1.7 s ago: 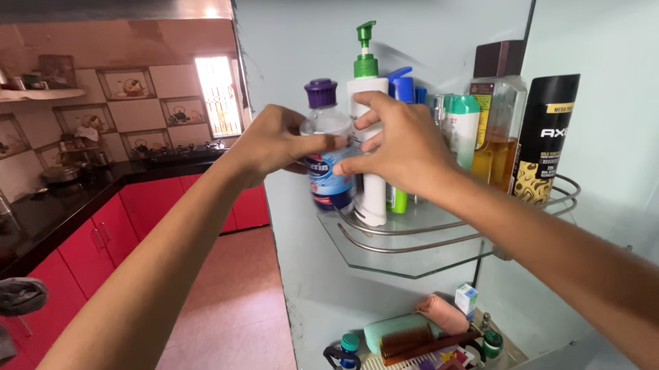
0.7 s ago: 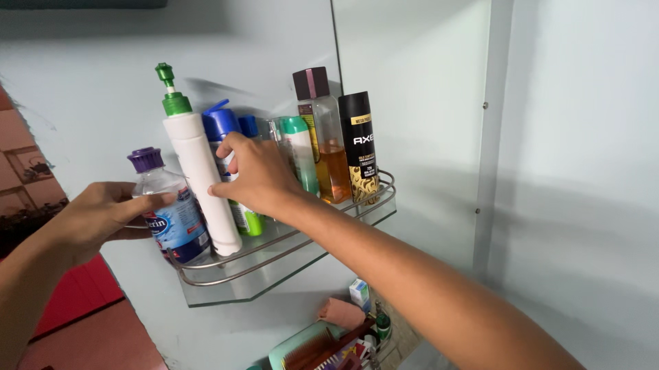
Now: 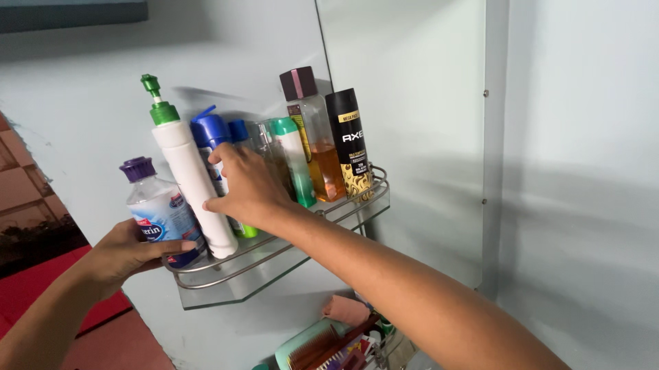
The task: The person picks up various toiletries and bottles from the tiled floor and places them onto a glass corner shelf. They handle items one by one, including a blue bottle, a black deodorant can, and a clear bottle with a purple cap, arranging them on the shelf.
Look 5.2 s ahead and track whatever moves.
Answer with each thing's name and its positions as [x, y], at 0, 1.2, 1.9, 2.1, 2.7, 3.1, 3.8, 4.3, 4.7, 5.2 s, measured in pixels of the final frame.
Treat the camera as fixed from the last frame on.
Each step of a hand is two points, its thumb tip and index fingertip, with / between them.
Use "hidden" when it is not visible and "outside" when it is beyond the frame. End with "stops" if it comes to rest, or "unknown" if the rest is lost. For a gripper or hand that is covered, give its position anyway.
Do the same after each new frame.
left hand: [190, 244]/[181, 227] [185, 269]/[176, 230] [149, 282]/[157, 235] [72, 237]/[99, 203] [456, 298]/[477, 286] outside outside outside outside outside
right hand: [207, 207]/[214, 161] [205, 215]/[214, 180] [223, 203]/[232, 185] [234, 182]/[234, 187] [474, 234]/[480, 230] outside outside outside outside outside

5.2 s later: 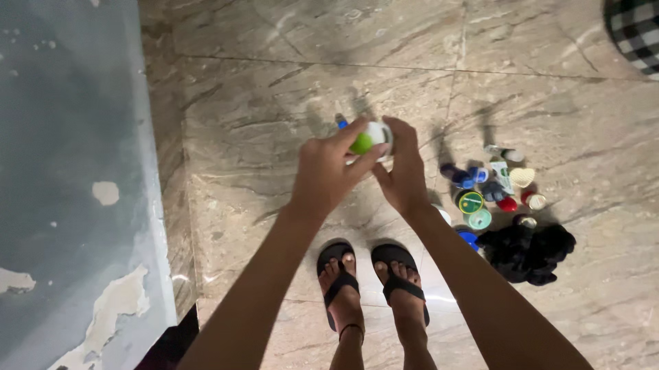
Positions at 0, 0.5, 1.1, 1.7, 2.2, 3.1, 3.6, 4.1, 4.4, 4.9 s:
white Simple bottle with lime green cap: [371, 140] [389, 162] [391, 175] [378, 176] [264, 120] [271, 162] hidden hidden hidden hidden
small white bottle with orange cap: [316, 194] [316, 194] [316, 194] [316, 194] [316, 194] [347, 195] hidden hidden hidden hidden
left hand: [384, 148]/[372, 117] [413, 174]/[409, 141] [414, 184]/[420, 153] [412, 186]/[409, 156] [320, 114]/[295, 101] [305, 143]/[287, 136] unknown
right hand: [368, 159]/[386, 118] [449, 180]/[469, 143] [460, 183]/[464, 173] [465, 185]/[470, 175] [413, 193]/[415, 177] [343, 211]/[344, 178] unknown

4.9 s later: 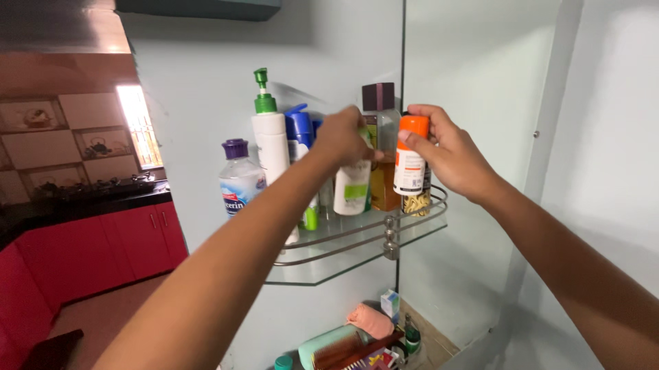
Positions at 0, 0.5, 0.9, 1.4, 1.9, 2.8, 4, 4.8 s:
white Simple bottle with lime green cap: [353, 180] [369, 190] [371, 191] [365, 189] [358, 192] [358, 192] [347, 196] [347, 211]
small white bottle with orange cap: [411, 155] [404, 163] [402, 164] [388, 162] [314, 199] [327, 205] stops
left hand: [380, 158]/[358, 128] [385, 170]/[368, 147] [387, 174]/[374, 151] [361, 157]/[361, 139] [321, 124]/[328, 119] [322, 135]/[329, 131] [325, 184]/[341, 161] [348, 166]/[350, 148]
right hand: [405, 134]/[410, 113] [394, 147]/[401, 129] [391, 149]/[399, 131] [380, 151]/[385, 131] [308, 192]/[314, 159] [346, 183]/[351, 158] [346, 164]/[340, 152] [351, 182]/[352, 159]

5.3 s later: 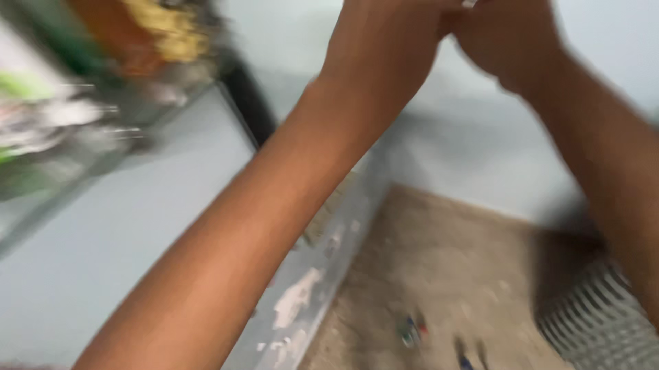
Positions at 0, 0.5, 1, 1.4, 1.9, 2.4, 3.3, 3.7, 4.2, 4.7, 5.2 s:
small clear bottle with blue cap: hidden [427, 309] [427, 309] [427, 309] [427, 309] [420, 301] [421, 303] [419, 299] [406, 297] [393, 299] [385, 303]
left hand: [452, 16]/[453, 6] [429, 333]/[440, 323] [389, 356]/[394, 350] [393, 325]/[396, 311] [405, 315]/[405, 308] [400, 311]/[400, 306] [418, 325]/[416, 319] [409, 311]/[407, 307] [392, 299]/[389, 294] [386, 303]/[383, 298] [379, 309]/[378, 302]
right hand: [414, 52]/[414, 15] [484, 345]/[487, 334] [432, 368]/[434, 359] [411, 344]/[414, 329] [407, 332]/[409, 319] [412, 326]/[420, 322] [410, 334]/[412, 325] [414, 334]/[417, 324] [402, 335]/[405, 319] [405, 330]/[409, 322] [408, 334]/[413, 326]

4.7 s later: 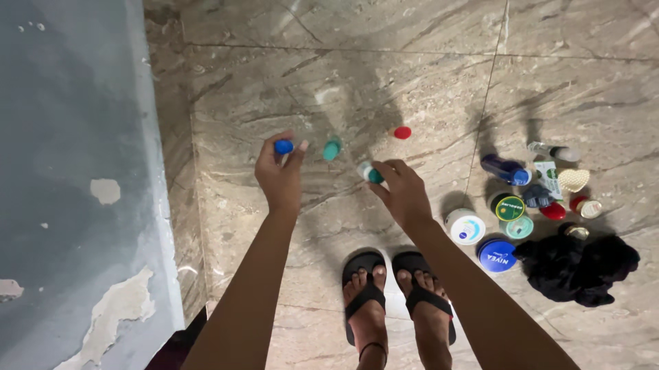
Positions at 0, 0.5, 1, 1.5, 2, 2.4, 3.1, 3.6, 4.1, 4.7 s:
small clear bottle with blue cap: [284, 147] [285, 162] [292, 162] [292, 162] [292, 162] [292, 162] hidden hidden hidden hidden
small white powder bottle with teal cap: [371, 173] [384, 180] [388, 184] [404, 173] [425, 179] [442, 188] hidden hidden hidden hidden
small peach bottle with red cap: [401, 134] [401, 134] [401, 134] [401, 134] [377, 158] [382, 156] hidden hidden hidden hidden
left hand: [303, 146]/[292, 136] [296, 164]/[286, 151] [290, 175]/[286, 140] [353, 170]/[364, 140] [372, 162]/[381, 147] [386, 164]/[378, 151] unknown
right hand: [372, 187]/[374, 164] [380, 192]/[387, 170] [387, 195]/[385, 171] [397, 183]/[408, 163] [410, 191]/[418, 172] [421, 209]/[431, 186] unknown

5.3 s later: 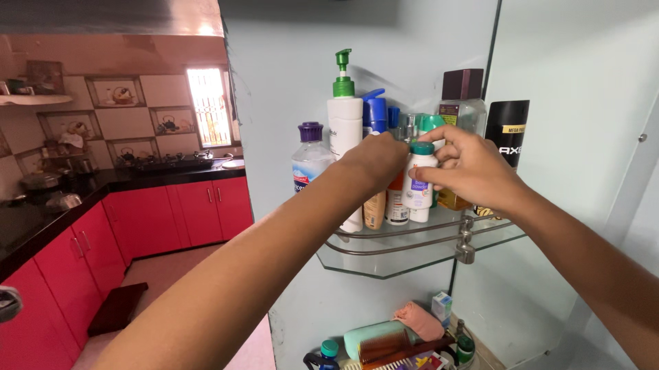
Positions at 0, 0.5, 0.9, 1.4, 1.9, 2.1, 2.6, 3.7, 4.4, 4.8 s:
small white powder bottle with teal cap: [420, 176] [422, 177] [356, 194] [329, 209] [438, 176] [453, 190] [445, 195] [475, 220] hidden hidden
left hand: [386, 170]/[393, 165] [376, 170]/[386, 170] [322, 181]/[332, 160] [309, 194]/[321, 174] [362, 169]/[378, 159] [397, 176]/[411, 169] [417, 175]/[431, 176] outside outside outside
right hand: [415, 174]/[423, 147] [419, 176]/[426, 146] [358, 198]/[361, 164] [328, 217]/[328, 183] [433, 174]/[435, 142] [450, 191]/[448, 159] [448, 195]/[442, 166] outside outside outside

